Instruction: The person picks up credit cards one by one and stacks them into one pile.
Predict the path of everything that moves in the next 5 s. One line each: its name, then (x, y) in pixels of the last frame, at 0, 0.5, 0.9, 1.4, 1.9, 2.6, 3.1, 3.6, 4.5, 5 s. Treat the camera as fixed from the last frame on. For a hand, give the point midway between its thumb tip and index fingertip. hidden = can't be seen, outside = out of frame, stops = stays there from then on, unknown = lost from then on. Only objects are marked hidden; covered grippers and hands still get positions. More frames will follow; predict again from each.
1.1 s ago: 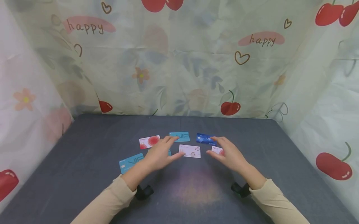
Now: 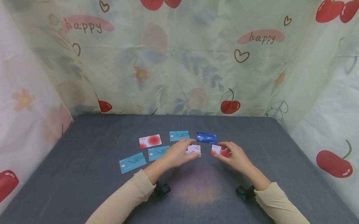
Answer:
left hand: (197, 146) (203, 147) (206, 147) (210, 147) (212, 148) stops
right hand: (216, 149) (222, 149) (225, 149) (228, 151) stops

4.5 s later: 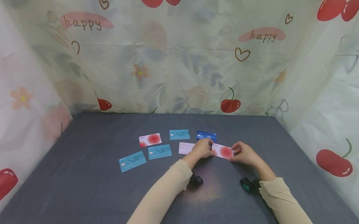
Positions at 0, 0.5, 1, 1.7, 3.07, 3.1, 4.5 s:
white card with red circles: (223, 151) (223, 151) (222, 151) (222, 149) (216, 149) (216, 149) (204, 151)
left hand: (213, 147) (213, 147) (213, 147) (212, 145) (206, 146) (206, 147) (194, 148)
right hand: (229, 153) (229, 152) (228, 151) (228, 149) (223, 148) (223, 148) (211, 149)

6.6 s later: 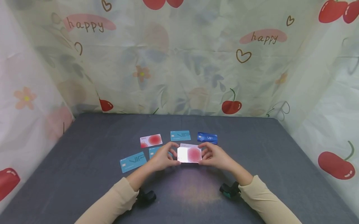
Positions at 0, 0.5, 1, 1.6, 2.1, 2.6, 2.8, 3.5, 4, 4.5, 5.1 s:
white card with red circles: (190, 155) (186, 157) (183, 159) (181, 162) (180, 164) stops
left hand: (180, 153) (176, 155) (173, 157) (172, 160) (171, 162) stops
right hand: (198, 153) (195, 156) (192, 158) (191, 161) (190, 163) stops

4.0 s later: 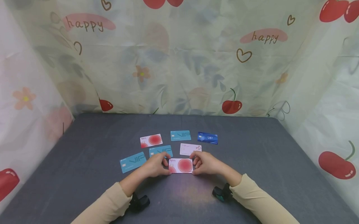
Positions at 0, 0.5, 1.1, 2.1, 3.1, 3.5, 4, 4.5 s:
left hand: (172, 164) (172, 164) (172, 164) (171, 158) (180, 147) stops

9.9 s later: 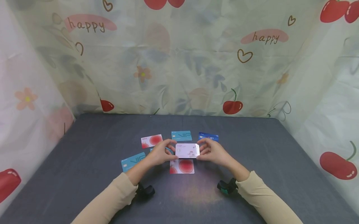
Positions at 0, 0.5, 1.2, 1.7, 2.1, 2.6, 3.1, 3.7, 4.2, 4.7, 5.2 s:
pale pink floral card: (187, 151) (186, 152) (184, 154) (184, 155) (183, 156) (182, 157) (182, 159) (182, 160) (182, 161) stops
left hand: (178, 149) (176, 150) (175, 152) (174, 153) (173, 154) (172, 156) (172, 157) (172, 158) stops
right hand: (197, 149) (196, 151) (194, 152) (193, 153) (192, 154) (192, 155) (191, 156) (191, 158) (191, 159) stops

